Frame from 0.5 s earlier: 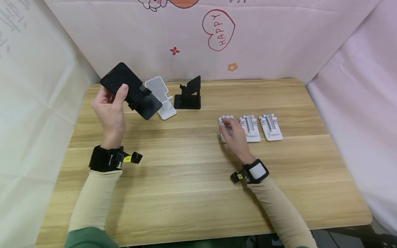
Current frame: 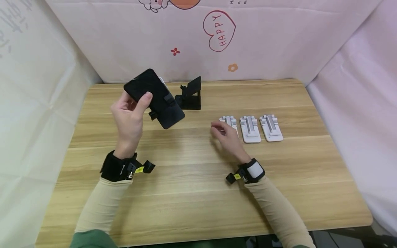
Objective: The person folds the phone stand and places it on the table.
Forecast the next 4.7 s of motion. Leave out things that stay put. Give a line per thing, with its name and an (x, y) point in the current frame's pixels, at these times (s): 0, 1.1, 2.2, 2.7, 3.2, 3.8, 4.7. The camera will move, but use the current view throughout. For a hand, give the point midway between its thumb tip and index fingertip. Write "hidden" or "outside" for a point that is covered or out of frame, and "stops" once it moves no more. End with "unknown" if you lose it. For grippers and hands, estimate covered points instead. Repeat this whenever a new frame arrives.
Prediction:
black folding phone stand: (155, 98) (189, 126) (193, 131) (194, 132) (193, 132) stops
left hand: (152, 90) (192, 114) (197, 121) stops
right hand: (215, 127) (205, 127) (203, 131) (203, 132) stops

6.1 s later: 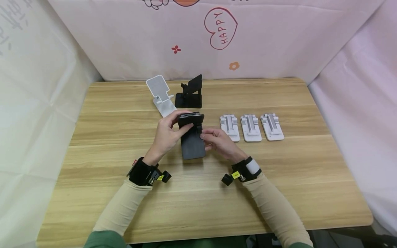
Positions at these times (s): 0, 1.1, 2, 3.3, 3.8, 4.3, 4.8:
black folding phone stand: (192, 136) (193, 136) (195, 136) (198, 130) stops
left hand: (195, 119) (196, 115) (200, 121) (204, 139) (204, 140) (201, 131) (188, 118)
right hand: (204, 135) (203, 134) (204, 130) (209, 127) stops

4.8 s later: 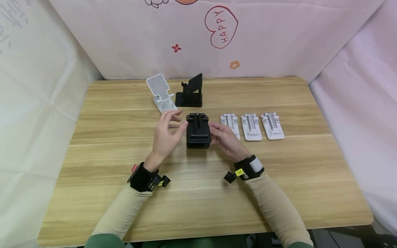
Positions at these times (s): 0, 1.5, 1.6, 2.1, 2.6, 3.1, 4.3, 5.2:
black folding phone stand: (198, 130) (199, 131) (199, 131) (199, 131) (198, 131) (198, 130) (206, 128) (207, 129)
left hand: (189, 117) (193, 124) (194, 125) (195, 126) (194, 127) (193, 127) (185, 126) (186, 127)
right hand: (210, 126) (210, 125) (210, 125) (210, 126) (208, 128) (208, 127) (216, 122) (218, 127)

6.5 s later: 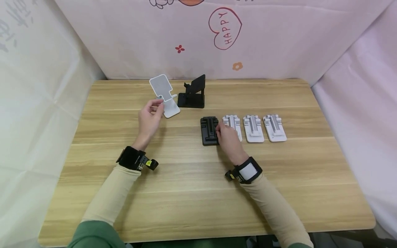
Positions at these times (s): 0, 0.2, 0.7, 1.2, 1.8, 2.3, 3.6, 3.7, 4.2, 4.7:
white folding phone stand: (165, 96) (165, 96) (165, 96) (165, 96) (164, 96) (163, 98) (181, 110) (183, 111) (190, 118) (193, 123)
left hand: (167, 102) (161, 98) (156, 86) (163, 83) (161, 83) (160, 83) (182, 91) (184, 93) (191, 99) (195, 104)
right hand: (221, 130) (221, 131) (221, 128) (221, 126) (221, 127) (220, 128) (209, 127) (209, 127) (206, 126) (205, 125)

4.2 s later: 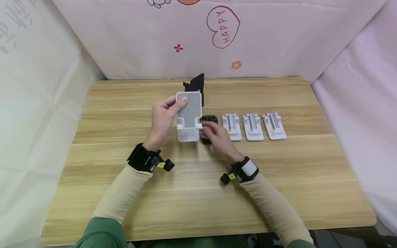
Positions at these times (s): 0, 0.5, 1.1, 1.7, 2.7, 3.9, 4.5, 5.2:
white folding phone stand: (189, 116) (192, 121) (193, 124) (192, 126) (192, 127) (191, 130) stops
left hand: (190, 98) (194, 103) (196, 106) (199, 114) (198, 119) stops
right hand: (206, 125) (205, 124) (203, 126) (202, 128) (203, 129) (201, 132) stops

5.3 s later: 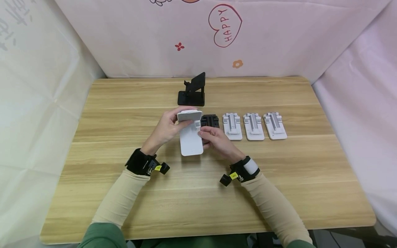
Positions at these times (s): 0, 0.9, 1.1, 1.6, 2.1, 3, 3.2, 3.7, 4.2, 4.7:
white folding phone stand: (190, 132) (192, 133) (192, 133) (192, 133) (192, 134) (196, 127) (197, 127) (197, 125) stops
left hand: (198, 115) (198, 114) (197, 113) (199, 114) (201, 114) (204, 124) (205, 125) (206, 133) (206, 135) (203, 133)
right hand: (201, 133) (202, 133) (202, 132) (202, 132) (201, 132) (205, 126) (206, 125) (208, 123) stops

